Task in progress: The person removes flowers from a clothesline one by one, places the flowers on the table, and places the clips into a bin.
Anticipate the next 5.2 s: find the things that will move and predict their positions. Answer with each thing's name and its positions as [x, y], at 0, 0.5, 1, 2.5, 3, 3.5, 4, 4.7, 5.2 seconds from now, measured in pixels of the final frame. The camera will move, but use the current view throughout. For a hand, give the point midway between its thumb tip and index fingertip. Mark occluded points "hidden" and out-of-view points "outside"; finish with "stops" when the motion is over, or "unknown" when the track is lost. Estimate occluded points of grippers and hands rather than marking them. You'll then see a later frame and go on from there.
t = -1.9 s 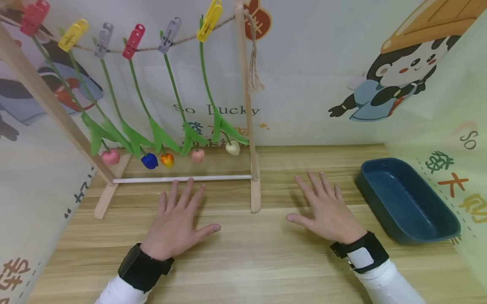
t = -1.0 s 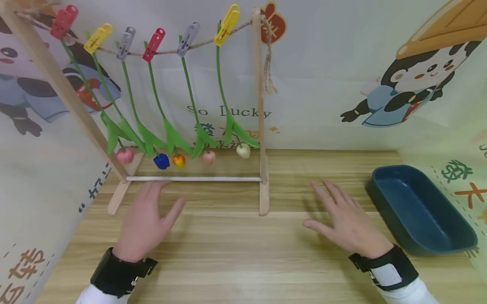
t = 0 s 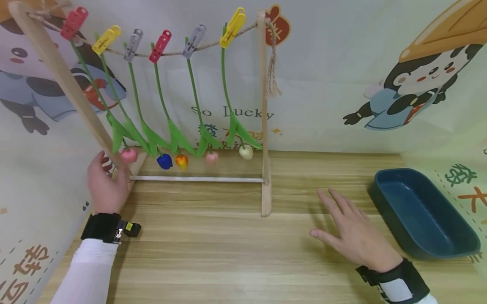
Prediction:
wooden clothesline rack: [198, 179] [198, 179] [205, 182] [244, 190] [257, 192] [264, 193] [264, 192] [264, 198] [264, 198]
pink tulip: [110, 116] [108, 116] [119, 118] [172, 131] [191, 131] [200, 134] [202, 129] [201, 136] [201, 136]
white tulip: [126, 117] [123, 119] [135, 120] [187, 134] [205, 133] [214, 135] [215, 130] [216, 135] [216, 135]
blue tulip: [142, 122] [140, 125] [151, 124] [203, 137] [221, 137] [231, 140] stops
orange tulip: [169, 120] [167, 123] [179, 122] [232, 137] [250, 135] [259, 139] stops
red clothespin: [74, 24] [74, 23] [85, 25] [162, 35] [187, 37] [202, 37] stops
yellow clothespin: [107, 40] [105, 40] [118, 42] [193, 52] [218, 54] [232, 55] [234, 55] [227, 59] [227, 59]
grey clothespin: [133, 45] [133, 45] [146, 47] [220, 57] [245, 59] [259, 60] stops
red clothespin: [160, 46] [160, 47] [173, 49] [248, 59] [274, 61] [288, 62] [289, 61] [291, 63] hidden
left hand: [117, 155] [121, 154] [128, 156] [169, 166] [182, 168] [189, 169] [187, 165] [180, 131] [192, 93]
right hand: [304, 206] [305, 208] [304, 209] [300, 213] [299, 215] [295, 217] [294, 213] [282, 164] [232, 59]

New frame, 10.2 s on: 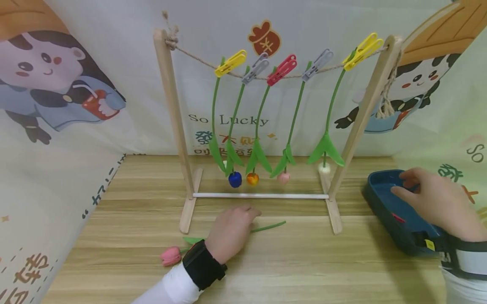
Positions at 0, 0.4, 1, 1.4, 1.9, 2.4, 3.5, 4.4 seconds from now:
white tulip: [213, 139] [213, 139] [213, 139] [215, 142] [213, 139] [207, 138] [202, 149] [207, 225]
yellow clothespin: [231, 63] [231, 63] [231, 63] [231, 65] [230, 66] [237, 55] [295, 107] [389, 175]
left hand: [250, 213] [229, 174] [208, 117] [210, 111] [210, 113] [205, 119] [200, 150] [231, 207]
right hand: [379, 182] [343, 137] [252, 66] [232, 67] [231, 65] [238, 52] [295, 112] [379, 176]

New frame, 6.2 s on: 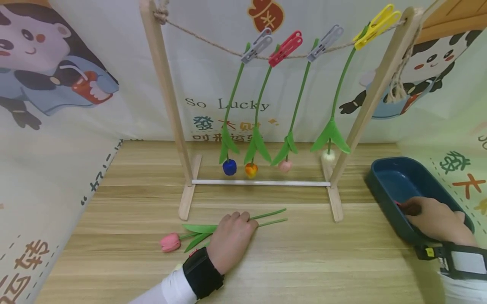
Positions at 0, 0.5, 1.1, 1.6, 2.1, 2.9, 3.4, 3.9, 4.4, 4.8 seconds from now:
blue tulip: [225, 126] [225, 126] [225, 126] [225, 126] [227, 122] [223, 120] [214, 124] [209, 149] [202, 173] [201, 190]
grey clothespin: [256, 46] [256, 46] [256, 46] [256, 46] [257, 50] [260, 45] [284, 50] [320, 84] [356, 129] [379, 156]
left hand: [244, 225] [242, 216] [226, 154] [220, 106] [228, 102] [223, 107] [218, 117] [214, 139] [210, 163] [214, 182]
right hand: [385, 205] [383, 179] [345, 125] [285, 64] [258, 53] [264, 42] [288, 46] [319, 91] [351, 136] [371, 158]

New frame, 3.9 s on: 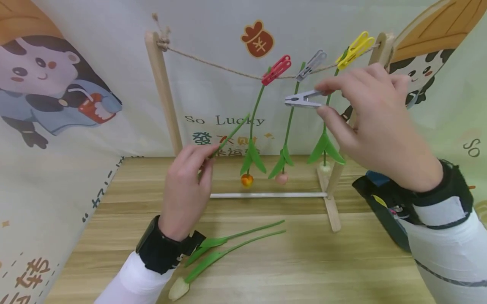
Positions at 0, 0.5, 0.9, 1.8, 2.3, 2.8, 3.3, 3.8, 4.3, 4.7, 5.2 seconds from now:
blue tulip: [207, 160] [201, 182] [200, 199] [197, 219] [201, 220] [201, 220] [206, 229] stops
grey clothespin: [304, 100] [341, 139] [366, 164] [395, 205] [396, 213] stops
left hand: [212, 152] [209, 175] [212, 193] [221, 213] [223, 219] [222, 221] [216, 214] [209, 197] [215, 155] [232, 129] [249, 117]
right hand: [306, 105] [340, 146] [362, 167] [389, 205] [387, 217] [386, 218] [392, 200] [377, 169] [347, 120] [308, 76] [275, 69]

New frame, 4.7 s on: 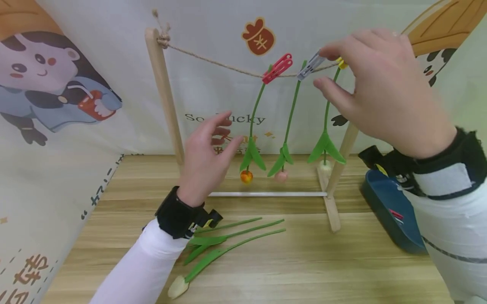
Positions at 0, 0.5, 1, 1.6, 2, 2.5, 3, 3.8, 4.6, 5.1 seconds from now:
orange tulip: [250, 137] [250, 137] [248, 136] [244, 141] [234, 148] [220, 174] [207, 198] [206, 241] [204, 252] [204, 254]
red clothespin: [277, 68] [277, 68] [276, 72] [285, 62] [297, 58] [330, 103] [369, 150] [405, 197] [402, 215] [402, 217]
left hand: [232, 127] [249, 115] [248, 119] [244, 123] [237, 135] [227, 161] [221, 185] [222, 226] [227, 236] [227, 236]
right hand: [309, 75] [276, 68] [277, 68] [287, 58] [301, 59] [327, 110] [359, 153] [392, 197] [392, 214] [390, 219]

